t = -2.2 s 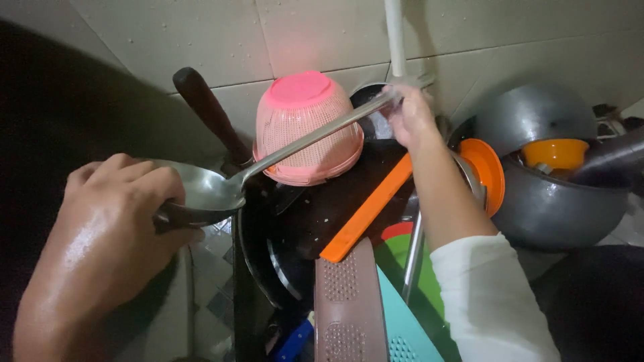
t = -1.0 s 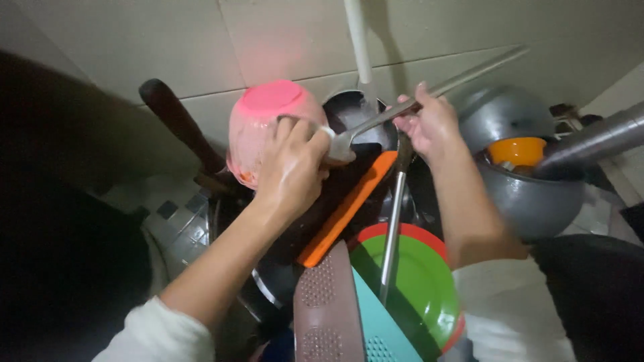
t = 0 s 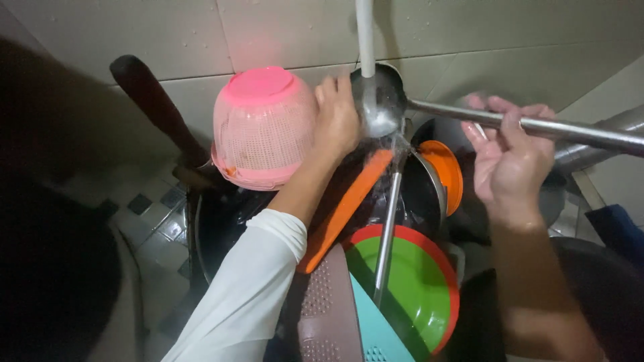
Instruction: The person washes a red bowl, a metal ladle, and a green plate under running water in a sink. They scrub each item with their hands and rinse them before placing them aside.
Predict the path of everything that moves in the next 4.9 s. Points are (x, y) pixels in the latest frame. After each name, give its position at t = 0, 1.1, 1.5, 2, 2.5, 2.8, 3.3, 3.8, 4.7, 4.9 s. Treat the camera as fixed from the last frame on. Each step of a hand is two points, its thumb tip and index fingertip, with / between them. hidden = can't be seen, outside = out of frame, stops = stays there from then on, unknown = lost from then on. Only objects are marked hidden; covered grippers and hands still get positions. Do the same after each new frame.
long-handled metal ladle: (448, 111) (439, 113) (446, 113) (446, 113) (442, 114) (449, 116) (447, 107) (412, 91) (320, 106) (288, 113)
left hand: (350, 119)/(344, 74) (384, 129)/(356, 75) (387, 119)/(371, 98) (383, 136)/(349, 83) (378, 118)/(364, 108) (375, 124)/(367, 76) (357, 131)/(356, 84) (365, 125)/(339, 113) (272, 102)/(283, 108) (216, 113)/(224, 130)
right hand: (508, 114)/(518, 117) (484, 116)/(497, 103) (506, 105)/(515, 105) (492, 108)/(506, 99) (474, 114)/(491, 101) (503, 114)/(519, 103) (518, 99)/(518, 103) (462, 72)/(454, 76) (361, 92)/(360, 87) (371, 75)/(365, 76)

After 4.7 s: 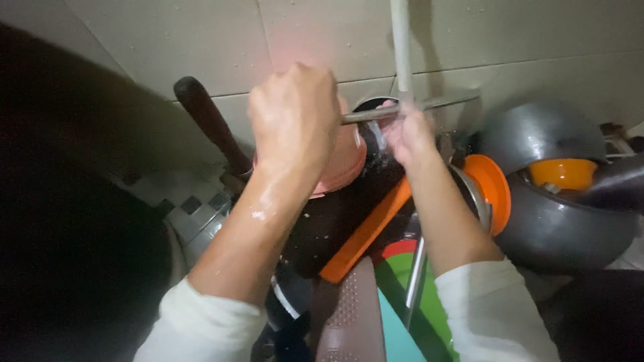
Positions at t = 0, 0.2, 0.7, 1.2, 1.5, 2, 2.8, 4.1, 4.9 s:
long-handled metal ladle: (357, 118) (325, 124) (303, 160) (275, 161) (261, 169) (279, 160) (270, 167) (488, 113) outside
left hand: (309, 116)/(320, 121) (258, 127)/(264, 142) (219, 148)/(218, 166) (166, 146)/(178, 149) (154, 148)/(161, 171) (188, 140)/(194, 148) (158, 145)/(158, 146) (390, 121)/(392, 105) (342, 164)/(366, 138)
right hand: (401, 103)/(400, 97) (411, 85)/(405, 86) (413, 92)/(405, 96) (419, 91)/(421, 93) (402, 95)/(410, 91) (412, 101)/(444, 92) (442, 91)/(447, 96) (581, 91)/(608, 104) outside

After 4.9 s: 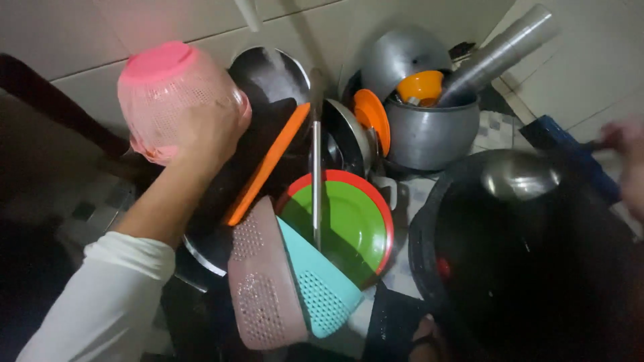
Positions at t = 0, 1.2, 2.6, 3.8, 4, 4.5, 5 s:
long-handled metal ladle: (548, 166) (452, 274) (528, 361) (528, 361) (528, 361) hidden hidden
green plastic plate: (337, 226) (337, 226) (356, 229) (372, 231) (402, 203) (334, 93) (299, 71)
left hand: (224, 126)/(241, 96) (321, 183)/(309, 170) (327, 265)/(283, 221) (329, 264)/(285, 224) (330, 263)/(294, 220) (292, 100)/(280, 99) (275, 85)/(261, 79)
right hand: (611, 149)/(600, 147) (457, 254)/(459, 242) (378, 233)/(398, 228) (403, 220)/(415, 212) (437, 198)/(455, 183) (361, 103)/(401, 98) (323, 84)/(348, 71)

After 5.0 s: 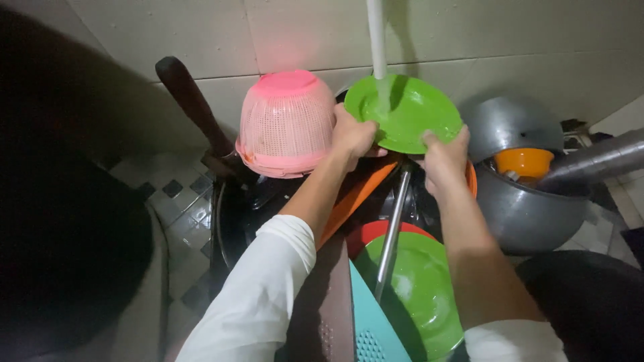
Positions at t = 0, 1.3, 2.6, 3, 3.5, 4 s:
green plastic plate: (404, 114) (425, 120) (429, 101) (410, 103) (397, 130) (412, 116)
left hand: (380, 123)/(365, 113) (410, 141)/(382, 124) (405, 126)/(389, 104) (385, 123)/(354, 104) (367, 118)/(339, 106) (370, 130)/(360, 126)
right hand: (427, 132)/(456, 125) (458, 130)/(472, 109) (461, 108)/(465, 107) (443, 117)/(434, 123) (440, 118)/(431, 116) (454, 111)/(454, 103)

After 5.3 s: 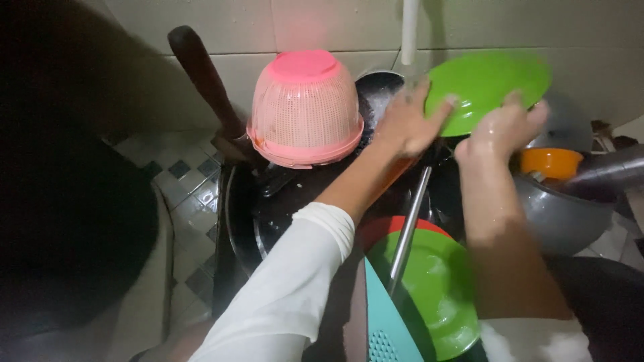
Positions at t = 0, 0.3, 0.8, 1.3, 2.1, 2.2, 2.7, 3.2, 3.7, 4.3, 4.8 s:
green plastic plate: (483, 90) (536, 33) (438, 96) (424, 87) (437, 87) (443, 88) (448, 82) (442, 75) (434, 90) (435, 90) (426, 93)
left hand: (454, 97)/(433, 77) (418, 99)/(421, 102) (404, 97)/(397, 86) (397, 99)/(384, 84) (406, 109)/(403, 100) (401, 104)/(401, 96) (403, 105)/(404, 95) (405, 112)/(388, 115) (395, 103)/(396, 92) (413, 103)/(414, 96) (398, 96)/(408, 93)
right hand: (519, 102)/(543, 102) (543, 62)/(564, 32) (425, 152)/(418, 123) (428, 134)/(403, 110) (453, 136)/(430, 118) (468, 133)/(441, 114) (495, 107)/(482, 91) (488, 87)/(477, 80) (451, 142)/(445, 114) (455, 138)/(434, 116) (452, 139)/(426, 114)

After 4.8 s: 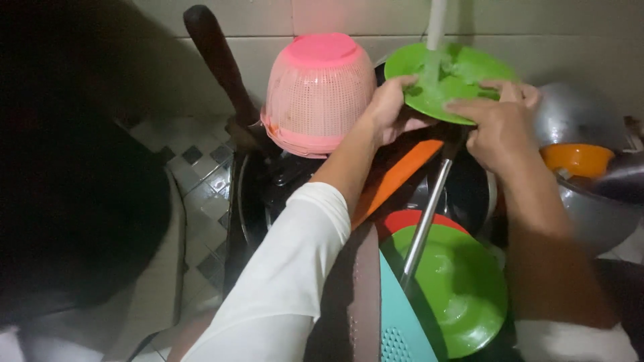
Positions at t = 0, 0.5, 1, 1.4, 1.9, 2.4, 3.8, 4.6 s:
green plastic plate: (450, 82) (460, 85) (451, 87) (446, 89) (457, 88) (474, 84) (434, 78) (487, 66)
left hand: (419, 85)/(430, 82) (419, 96)/(424, 84) (424, 90)/(421, 86) (422, 78)/(425, 80) (420, 99)/(424, 83) (418, 106)/(416, 100) (389, 61)/(392, 59) (422, 102)/(420, 87)
right hand: (475, 132)/(448, 105) (480, 140)/(457, 108) (486, 135)/(454, 120) (472, 132)/(437, 114) (487, 138)/(458, 117) (511, 111)/(499, 99) (479, 126)/(464, 92) (540, 92)/(522, 86)

